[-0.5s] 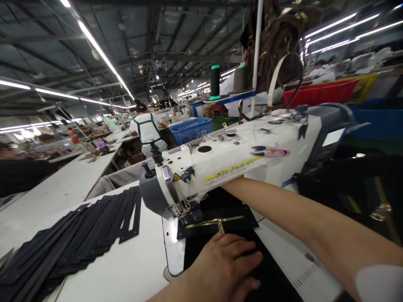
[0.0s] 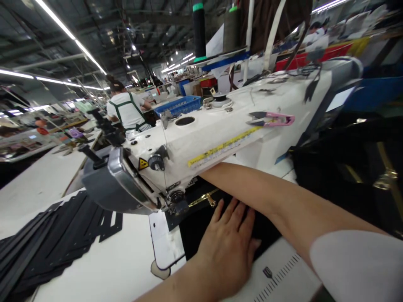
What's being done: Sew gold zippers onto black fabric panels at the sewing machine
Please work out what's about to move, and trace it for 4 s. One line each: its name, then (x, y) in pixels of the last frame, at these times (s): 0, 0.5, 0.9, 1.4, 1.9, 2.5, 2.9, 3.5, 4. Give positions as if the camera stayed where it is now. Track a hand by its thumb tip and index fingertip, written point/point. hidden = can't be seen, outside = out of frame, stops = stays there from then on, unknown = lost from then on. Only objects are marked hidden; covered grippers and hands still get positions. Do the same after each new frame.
black fabric panel with framed gold zipper: (211, 220) (222, 233) (220, 229) (220, 230) (219, 228) (221, 223) (216, 220) (218, 227) (219, 222)
left hand: (259, 242)/(258, 211) (168, 239)/(172, 231) (163, 229)/(170, 227) (168, 233)/(174, 229) (168, 232)/(175, 228) (169, 228)/(175, 226) (169, 225)/(174, 226) (166, 224)/(173, 225) (166, 229)/(172, 224)

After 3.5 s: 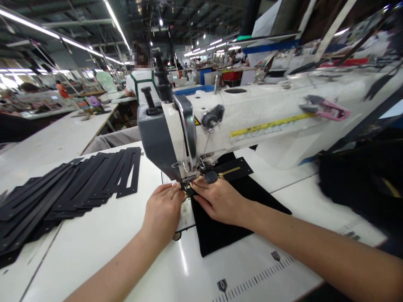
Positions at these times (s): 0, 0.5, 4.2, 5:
black fabric panel with gold zipper: hidden hidden (257, 290) (246, 283)
right hand: (196, 196)/(190, 192) (194, 195)/(194, 176) outside (244, 217)/(243, 218)

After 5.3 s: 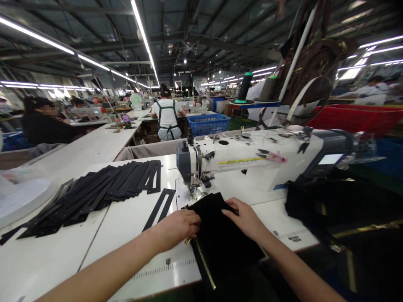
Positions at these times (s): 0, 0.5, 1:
black fabric panel with gold zipper: (224, 237) (232, 217) (221, 235)
left hand: (198, 230)/(199, 237) (199, 208)/(201, 212) (194, 250)/(196, 216)
right hand: (223, 209)/(223, 206) (295, 199)/(247, 195) (230, 220)/(231, 196)

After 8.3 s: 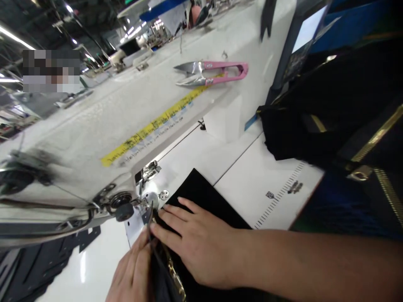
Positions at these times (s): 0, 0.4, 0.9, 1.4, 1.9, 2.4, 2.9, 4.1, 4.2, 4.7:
black fabric panel with gold zipper: (211, 239) (204, 257) (198, 262) (191, 237) (184, 226) (183, 231) (189, 232) (188, 229) (186, 227) (188, 222)
black slotted zipper frame strip: (161, 264) (172, 283) (170, 288) (166, 263) (162, 255) (160, 259) (164, 254) (157, 256) (155, 254) (156, 247)
right hand: (172, 256)/(152, 227) (169, 262)/(144, 240) (175, 256)/(142, 245) (169, 234)/(144, 223) (169, 234)/(144, 225) (166, 235)/(145, 225) (165, 236)/(140, 228) outside outside outside

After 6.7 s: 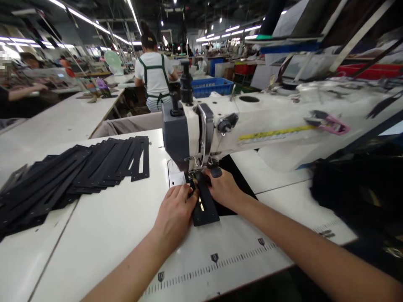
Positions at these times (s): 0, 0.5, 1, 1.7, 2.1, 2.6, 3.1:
black fabric panel with gold zipper: (225, 186) (224, 187) (227, 183) (221, 170) (221, 171) (221, 168) (221, 167)
black slotted zipper frame strip: (201, 196) (198, 196) (198, 188) (198, 180) (194, 179) stops
left hand: (192, 201)/(200, 192) (189, 211)/(199, 198) (193, 210)/(202, 204) (187, 186)/(193, 186) (189, 196)/(195, 194) (186, 186)/(194, 183) (187, 185)/(193, 184)
right hand: (203, 179)/(202, 179) (208, 207)/(197, 203) (210, 219)/(197, 214) (204, 193)/(197, 196) (206, 196)/(197, 193) (203, 185)/(196, 189) (203, 184)/(196, 187)

